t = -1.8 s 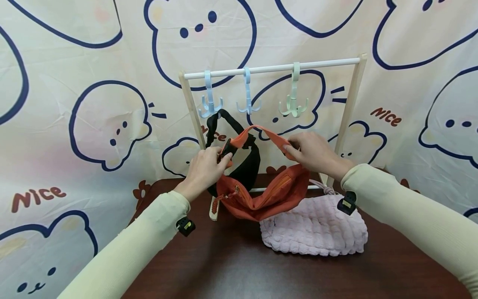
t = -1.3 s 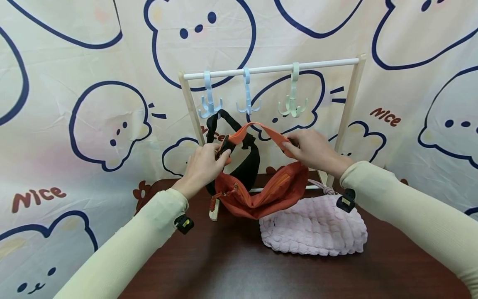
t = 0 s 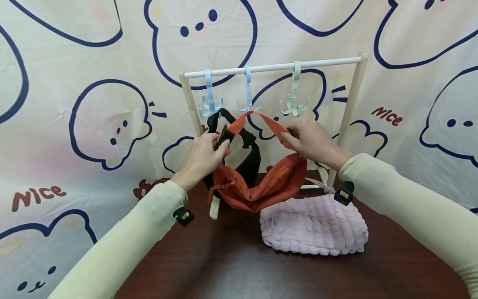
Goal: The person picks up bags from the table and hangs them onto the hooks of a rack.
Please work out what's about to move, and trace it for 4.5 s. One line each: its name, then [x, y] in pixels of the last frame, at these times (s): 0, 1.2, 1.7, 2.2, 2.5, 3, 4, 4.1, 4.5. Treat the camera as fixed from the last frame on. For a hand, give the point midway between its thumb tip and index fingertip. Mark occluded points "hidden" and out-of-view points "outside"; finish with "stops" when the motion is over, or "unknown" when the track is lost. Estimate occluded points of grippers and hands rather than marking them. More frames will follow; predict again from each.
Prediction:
left hand: [221, 144] [221, 134] [223, 134] [223, 134] [224, 136] [224, 137] [226, 142] stops
right hand: [278, 138] [273, 129] [272, 129] [271, 130] [271, 131] [270, 133] [270, 138] stops

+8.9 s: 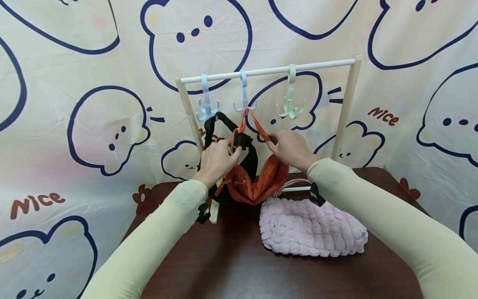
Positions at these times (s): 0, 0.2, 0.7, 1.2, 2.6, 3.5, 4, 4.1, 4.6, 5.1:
orange waist bag: [255, 182] [256, 181] [257, 180] [258, 178] [257, 172] stops
left hand: [232, 151] [232, 151] [234, 149] [234, 150] [236, 160] [241, 168] [245, 175] [248, 178] [252, 185] [261, 195]
right hand: [262, 142] [263, 142] [267, 143] [269, 143] [272, 153] [279, 164] [284, 172] [285, 173] [290, 183] [295, 188]

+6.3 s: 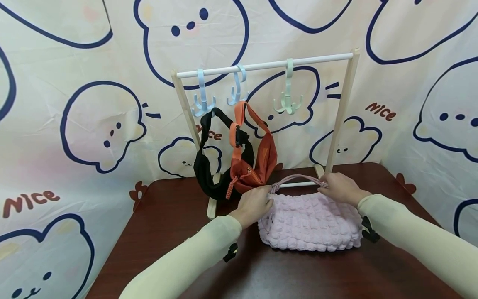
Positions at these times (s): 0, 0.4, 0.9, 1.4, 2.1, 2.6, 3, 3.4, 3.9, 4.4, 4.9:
pink puffy handbag: [310, 222] [310, 221] [310, 221] [310, 227] [311, 237] [310, 249] [309, 252] [309, 255] [304, 262] [301, 264] [301, 265]
left hand: [268, 193] [272, 194] [273, 201] [272, 203] [268, 205] [264, 207] [263, 213] [260, 216] [253, 223] [250, 224] [251, 227]
right hand: [314, 186] [316, 189] [316, 193] [317, 193] [317, 197] [317, 204] [319, 210] [317, 212] [316, 217] [312, 221] [311, 221]

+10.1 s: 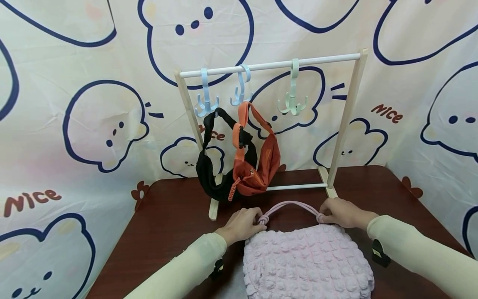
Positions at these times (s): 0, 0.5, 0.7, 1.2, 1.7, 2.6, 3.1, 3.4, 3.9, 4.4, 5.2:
pink puffy handbag: [308, 265] [308, 264] [308, 263] [308, 262] [309, 261] [310, 260] [311, 257] [310, 256] [310, 254] [310, 252] [309, 247]
left hand: [260, 224] [260, 222] [260, 221] [261, 219] [261, 217] [262, 213] [263, 210] [262, 208] [261, 205] [261, 202] [261, 198]
right hand: [314, 221] [314, 218] [314, 218] [315, 215] [317, 215] [320, 209] [320, 203] [321, 200] [321, 198] [323, 196] [324, 193]

